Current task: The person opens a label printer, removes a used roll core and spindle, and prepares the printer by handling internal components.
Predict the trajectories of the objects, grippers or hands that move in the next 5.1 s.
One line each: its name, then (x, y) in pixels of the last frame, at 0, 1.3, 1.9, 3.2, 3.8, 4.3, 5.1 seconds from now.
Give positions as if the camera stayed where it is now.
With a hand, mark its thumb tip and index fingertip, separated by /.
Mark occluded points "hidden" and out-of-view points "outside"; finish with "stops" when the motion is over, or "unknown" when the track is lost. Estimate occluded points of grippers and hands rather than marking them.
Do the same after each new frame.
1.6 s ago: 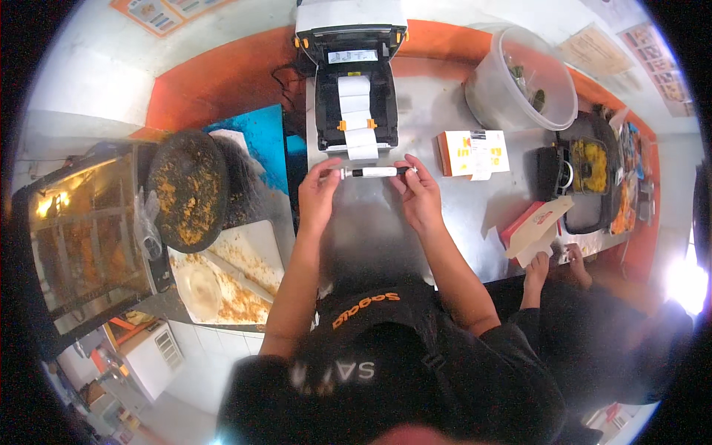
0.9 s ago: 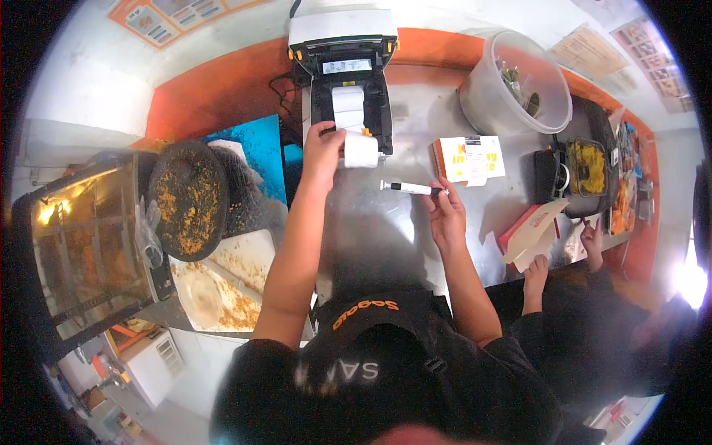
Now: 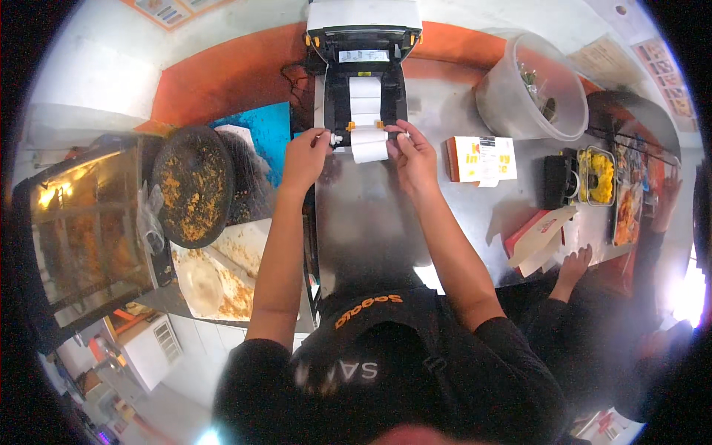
left hand: (328, 135)/(329, 134) (336, 150)/(336, 134) (335, 150)/(327, 126) (336, 149)/(334, 140) (335, 150)/(334, 131) (329, 141)/(332, 123) (341, 129)/(344, 114)
right hand: (399, 135)/(397, 122) (398, 145)/(396, 128) (396, 148)/(394, 131) (396, 151)/(395, 135) (397, 147)/(395, 131) (396, 145)/(394, 127) (402, 140)/(401, 126)

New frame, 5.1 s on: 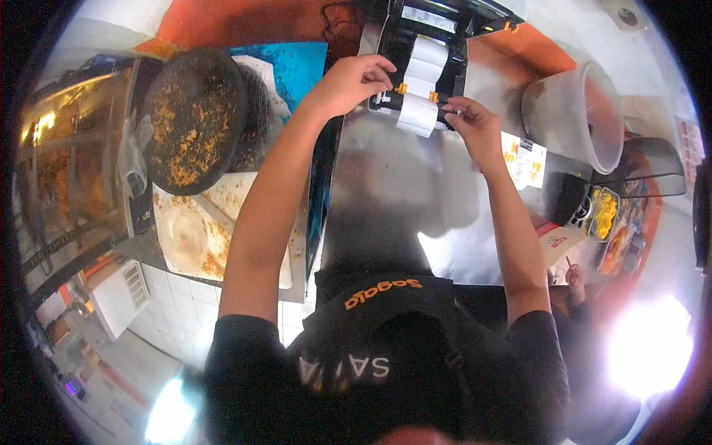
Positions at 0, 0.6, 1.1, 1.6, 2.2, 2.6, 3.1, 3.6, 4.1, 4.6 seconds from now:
left hand: (387, 87)/(393, 72) (380, 95)/(385, 80) (373, 93)/(379, 80) (372, 94)/(376, 82) (369, 107)/(375, 95) (372, 108)/(376, 94) (373, 108)/(374, 98) (371, 109)/(375, 94) (377, 106)/(364, 99) (382, 106)/(366, 90)
right hand: (447, 117)/(448, 103) (444, 121)/(445, 105) (454, 126)/(455, 113) (449, 123)/(448, 111) (447, 126)/(448, 109) (445, 126)/(447, 109) (445, 128)/(449, 114) (444, 126)/(448, 113) (438, 121)/(443, 108) (433, 119)/(434, 115)

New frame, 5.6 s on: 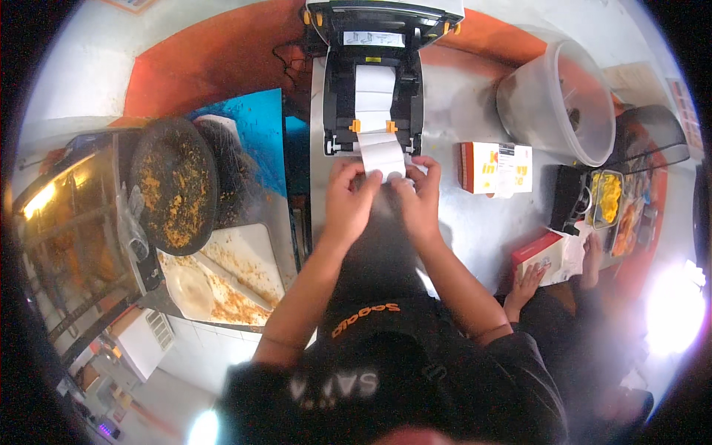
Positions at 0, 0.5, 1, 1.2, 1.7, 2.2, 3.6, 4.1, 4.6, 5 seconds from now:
white label roll on black spindle: (375, 82) (372, 83) (366, 82) (365, 81) (356, 70) (380, 70) (411, 220) stops
left hand: (376, 175)/(367, 161) (353, 101)/(333, 71) (336, 84)/(336, 70) (337, 80)/(336, 71) (330, 74)/(326, 66) (351, 71)/(347, 60) (336, 159)/(332, 140) (346, 160)/(349, 145) (345, 154)/(347, 146) (344, 154)/(348, 136)
right hand: (395, 182)/(414, 155) (385, 108)/(403, 79) (376, 95)/(392, 73) (371, 88)/(392, 68) (380, 74)/(389, 58) (385, 82)/(404, 58) (430, 177)/(432, 159) (389, 165)/(384, 147) (391, 160)/(385, 144) (397, 155)/(393, 141)

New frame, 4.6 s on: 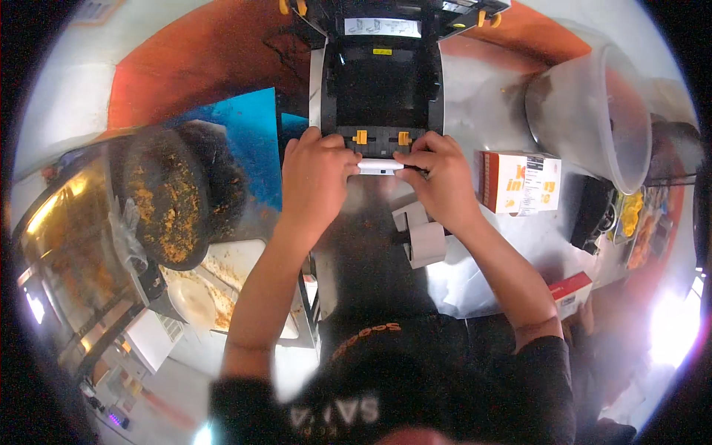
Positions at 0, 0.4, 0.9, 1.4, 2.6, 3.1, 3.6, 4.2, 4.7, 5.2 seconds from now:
black printer roller wrapped in white label: (380, 165) (383, 160) (445, 181) (390, 165) (382, 166) stops
left hand: (353, 168)/(355, 157) (352, 169)/(356, 149) (309, 190)/(305, 177) (335, 174)/(332, 156) (334, 175)/(329, 159) (344, 169)/(338, 161) (338, 168)/(332, 159) (331, 164)/(324, 165) (336, 159)/(318, 158) (334, 173)/(321, 154)
right hand: (407, 174)/(400, 156) (413, 170)/(410, 154) (463, 197)/(464, 180) (422, 176)/(419, 158) (410, 180)/(405, 163) (419, 178)/(415, 154) (430, 182)/(431, 166) (417, 171)/(428, 172) (412, 165)/(444, 132) (409, 167)/(443, 128)

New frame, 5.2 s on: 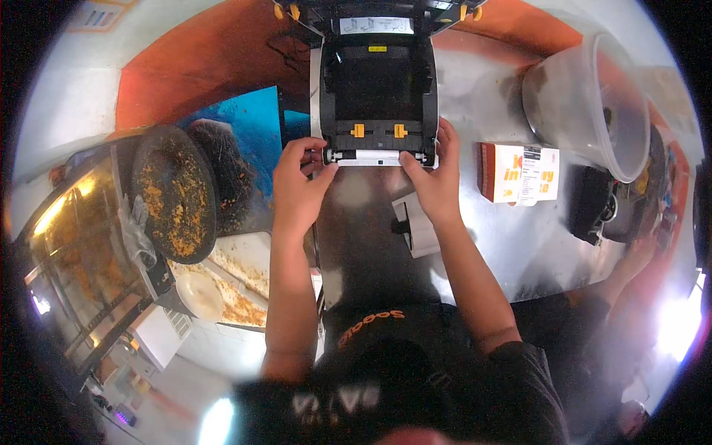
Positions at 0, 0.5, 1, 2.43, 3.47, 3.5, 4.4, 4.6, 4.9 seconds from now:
left hand: (334, 166)/(322, 148) (329, 150)/(323, 145) (335, 147)/(324, 141) (359, 158)/(361, 147) (362, 163)/(361, 145) (363, 165)/(363, 146) (326, 155)/(323, 139) (332, 156)/(330, 142) (339, 160)/(332, 148)
right hand: (406, 159)/(439, 120) (420, 155)/(432, 132) (421, 150)/(429, 135) (401, 162)/(396, 149) (397, 172)/(396, 152) (398, 171)/(397, 151) (425, 161)/(431, 148) (422, 159)/(426, 144) (422, 152)/(427, 140)

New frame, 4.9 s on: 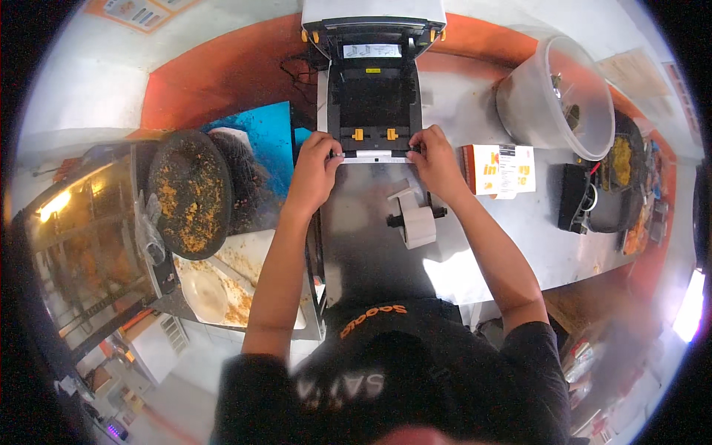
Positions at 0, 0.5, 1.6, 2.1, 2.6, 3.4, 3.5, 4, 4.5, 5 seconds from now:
black printer roller wrapped in white label: (374, 154) (373, 153) (374, 153) (375, 155) (412, 232) (406, 335) (403, 336) (408, 325) (408, 323) (420, 331)
left hand: (342, 160)/(337, 150) (339, 158)/(336, 153) (339, 155)/(338, 150) (337, 159)/(334, 157) (380, 238)/(380, 231) (358, 311)/(357, 328) (359, 310)/(357, 325) (370, 311)/(368, 317) (367, 319)/(371, 321) (378, 340)/(388, 345)
right hand: (412, 154)/(415, 143) (412, 156)/(416, 148) (413, 151)/(417, 149) (409, 163)/(415, 157) (441, 238)/(454, 218) (464, 350)/(476, 341) (467, 353)/(479, 343) (441, 333)/(447, 310) (424, 327)/(428, 304) (408, 335)/(411, 323)

